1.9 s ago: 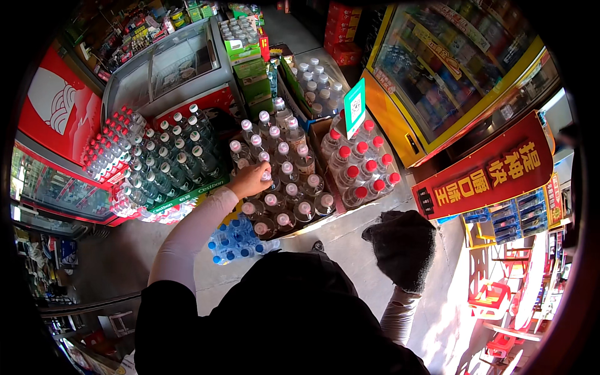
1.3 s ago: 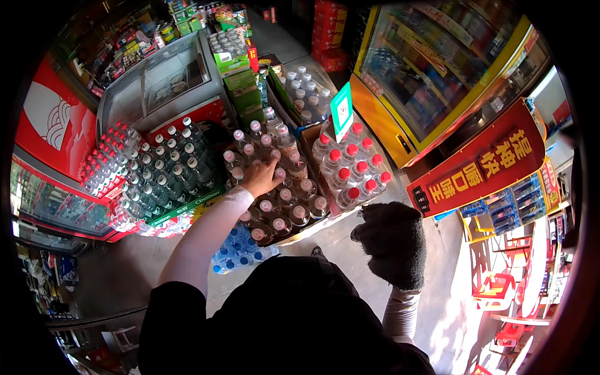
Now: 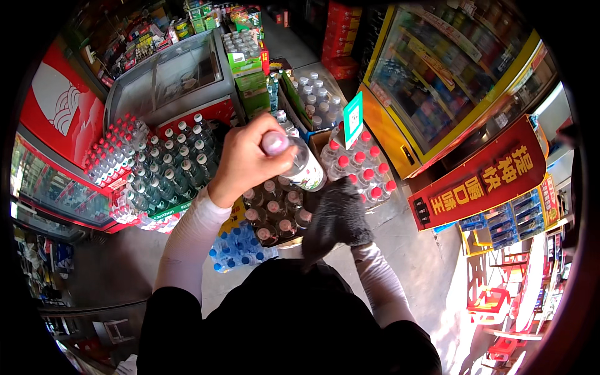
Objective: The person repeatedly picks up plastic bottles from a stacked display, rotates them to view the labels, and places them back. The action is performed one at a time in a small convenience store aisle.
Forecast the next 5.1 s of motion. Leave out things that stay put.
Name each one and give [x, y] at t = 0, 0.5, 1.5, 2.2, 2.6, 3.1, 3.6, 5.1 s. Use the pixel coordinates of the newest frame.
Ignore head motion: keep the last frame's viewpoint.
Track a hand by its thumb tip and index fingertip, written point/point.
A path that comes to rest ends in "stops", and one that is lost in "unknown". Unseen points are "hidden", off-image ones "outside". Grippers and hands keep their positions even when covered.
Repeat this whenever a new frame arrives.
dark gray cleaning cloth: [336, 217] [335, 181] [358, 215] [320, 175] [323, 177] [396, 151] [353, 214] [355, 235]
clear bottle with pink cap: [297, 162] [305, 166] [272, 144] [282, 157] [287, 167] hidden hidden hidden
clear bottle with pink cap: [312, 193] [312, 193] [312, 193] hidden hidden [339, 163] [352, 142] [317, 190]
left hand: [291, 149]/[279, 141] [309, 173]/[312, 141] [271, 126]/[265, 116] [283, 139]/[275, 132] [294, 172]/[290, 165] [327, 209]/[328, 162] [338, 216]/[337, 162] [288, 180]/[288, 170]
right hand: [318, 213]/[324, 196] [302, 190]/[308, 156] [337, 207]/[341, 193] [298, 166]/[304, 158] [310, 173]/[314, 164] [362, 134]/[373, 116] [320, 186]/[347, 149] [339, 234]/[340, 215]

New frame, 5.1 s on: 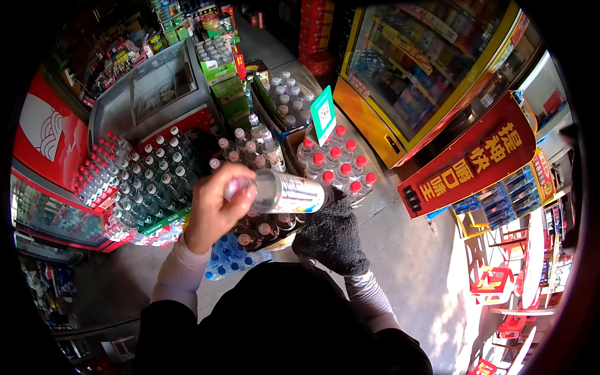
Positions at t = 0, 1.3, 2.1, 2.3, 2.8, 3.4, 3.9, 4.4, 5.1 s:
dark gray cleaning cloth: [332, 234] [415, 245] [388, 241] [371, 222] [312, 192] [374, 204] [343, 179] [396, 236] [411, 244]
clear bottle with pink cap: [281, 193] [269, 148] hidden hidden hidden hidden hidden hidden hidden
clear bottle with pink cap: hidden hidden [279, 154] [279, 140] [273, 165] [279, 191] [275, 169] [272, 137] [280, 147]
left hand: [251, 187]/[250, 176] [270, 137]/[258, 135] [282, 151]/[275, 145] [279, 128]/[267, 123] [281, 155]/[259, 151] [296, 169]/[281, 151] [300, 143]/[282, 123] [278, 120]/[271, 111] [285, 134]/[278, 128]
right hand: [314, 235]/[314, 215] [400, 237]/[405, 229] [366, 246]/[364, 229] [346, 229]/[347, 213] [271, 188]/[285, 158] [344, 189]/[350, 178] [316, 183]/[310, 140] [368, 242]/[370, 232] [386, 243]/[395, 222]

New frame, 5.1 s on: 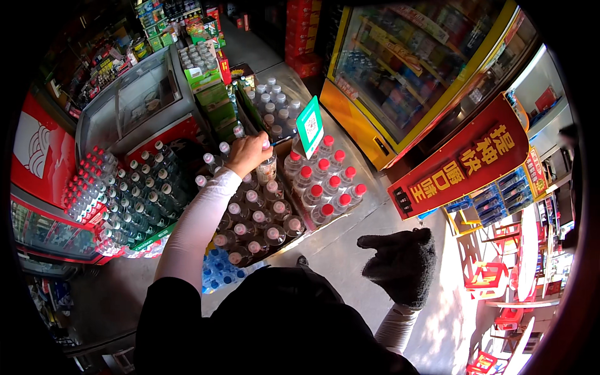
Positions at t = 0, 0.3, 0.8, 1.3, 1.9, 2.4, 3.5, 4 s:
dark gray cleaning cloth: [401, 264] [409, 263] [431, 258] [373, 264] [297, 236] [326, 248] [363, 277] [369, 278]
clear bottle with pink cap: hidden hidden [257, 172] [242, 172] [257, 210] [274, 229] [215, 160] [235, 158]
left hand: [271, 148]/[264, 142] [272, 169]/[267, 164] [246, 181]/[245, 165] [239, 165]/[232, 158] [269, 213]/[255, 201] [258, 227]/[246, 210] [223, 145]/[215, 133] [252, 136]/[246, 128]
right hand: [376, 264]/[385, 242] [384, 261]/[395, 236] [402, 257]/[417, 223] [343, 248]/[360, 230] [255, 224]/[264, 201] [304, 238]/[307, 217] [344, 273]/[345, 262] [347, 276]/[350, 265]

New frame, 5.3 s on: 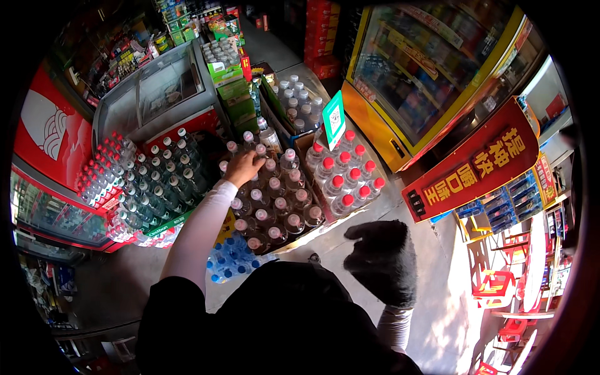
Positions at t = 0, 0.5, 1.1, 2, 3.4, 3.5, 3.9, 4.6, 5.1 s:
dark gray cleaning cloth: [382, 261] [373, 253] [301, 223] [287, 195] [302, 153] [307, 153] [308, 163] [292, 172] [275, 213]
clear bottle with pink cap: hidden [250, 172] [261, 193] [204, 209] [243, 152] [245, 150] [239, 172] [244, 185] [230, 161]
left hand: [264, 160]/[256, 155] [256, 166]/[246, 159] [263, 170]/[251, 167] [218, 189]/[206, 175] [246, 172]/[238, 167] [255, 175]/[248, 170] [263, 181]/[255, 165] [270, 238]/[264, 190] [275, 231]/[252, 177]
right hand: [362, 259]/[369, 246] [346, 253]/[354, 239] [258, 208]/[270, 174] [269, 183]/[268, 162] [281, 166]/[279, 141] [285, 165]/[283, 138] [281, 187]/[279, 138] [262, 177]/[257, 153] [240, 198]/[238, 161]

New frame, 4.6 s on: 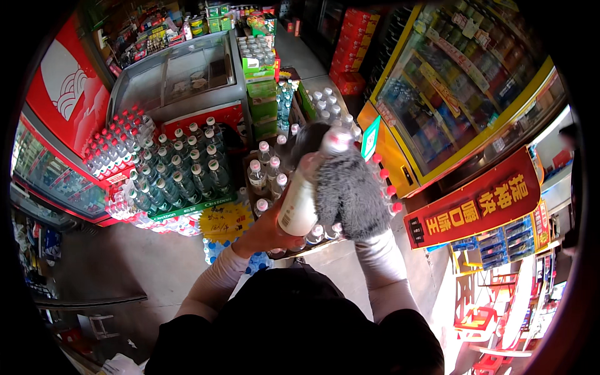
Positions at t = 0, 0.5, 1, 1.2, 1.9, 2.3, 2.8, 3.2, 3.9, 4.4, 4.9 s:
dark gray cleaning cloth: [347, 187] [321, 223] [326, 225] [341, 212] [398, 245] [400, 239] [390, 228] [337, 186] [333, 214] [309, 171] [398, 215]
clear bottle with pink cap: [306, 192] [297, 166] [283, 186] [293, 176] [258, 178] [263, 188] stops
clear bottle with pink cap: [258, 174] [258, 174] [258, 174] [258, 174] [258, 174] [258, 174] [255, 171] [267, 152] [271, 162] [260, 172] [253, 162]
left hand: [304, 245]/[301, 197] [310, 239]/[295, 183] [284, 173]/[271, 151] [281, 163]/[264, 148] [259, 171]/[256, 160] [262, 191]/[265, 180] [260, 171]/[251, 163] [264, 138]/[250, 135] [257, 138]/[245, 135] [269, 164]/[255, 146] [258, 151]/[248, 144]
right hand: [316, 186]/[315, 162] [287, 203]/[293, 166] [290, 216]/[295, 178] [297, 205]/[321, 167] [371, 259]/[394, 219] [379, 260]/[397, 228] [375, 249]/[384, 221] [292, 223]/[305, 154] [310, 207]/[307, 187] [278, 173]/[282, 150] [379, 208]/[398, 184]

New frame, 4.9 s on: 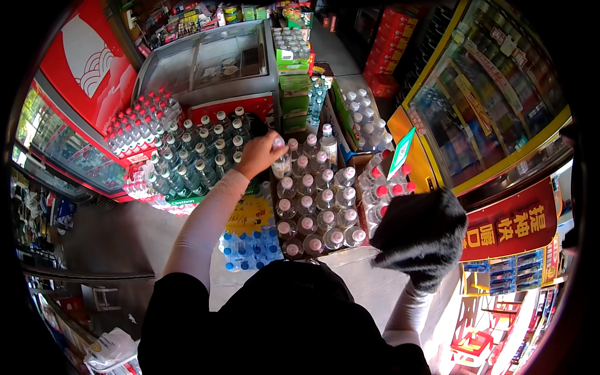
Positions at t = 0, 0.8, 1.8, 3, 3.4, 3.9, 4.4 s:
dark gray cleaning cloth: [422, 236] [413, 245] [343, 226] [418, 246] [413, 244] [421, 254] [431, 255]
clear bottle with pink cap: [280, 159] hidden hidden [296, 170] [296, 170] hidden hidden
clear bottle with pink cap: [293, 150] [291, 151] [321, 174] [291, 145] [305, 150] [295, 165] hidden
left hand: [286, 149]/[277, 140] [304, 169]/[299, 160] [317, 157]/[303, 149] [268, 138]/[265, 131] [304, 142]/[299, 131] [300, 164]/[295, 155] [324, 141]/[316, 132]
right hand: [404, 226]/[427, 204] [395, 240]/[419, 214] [319, 214]/[327, 187] [398, 231]/[418, 219] [399, 234]/[415, 220] [412, 243]/[427, 231] [411, 254]/[425, 241]

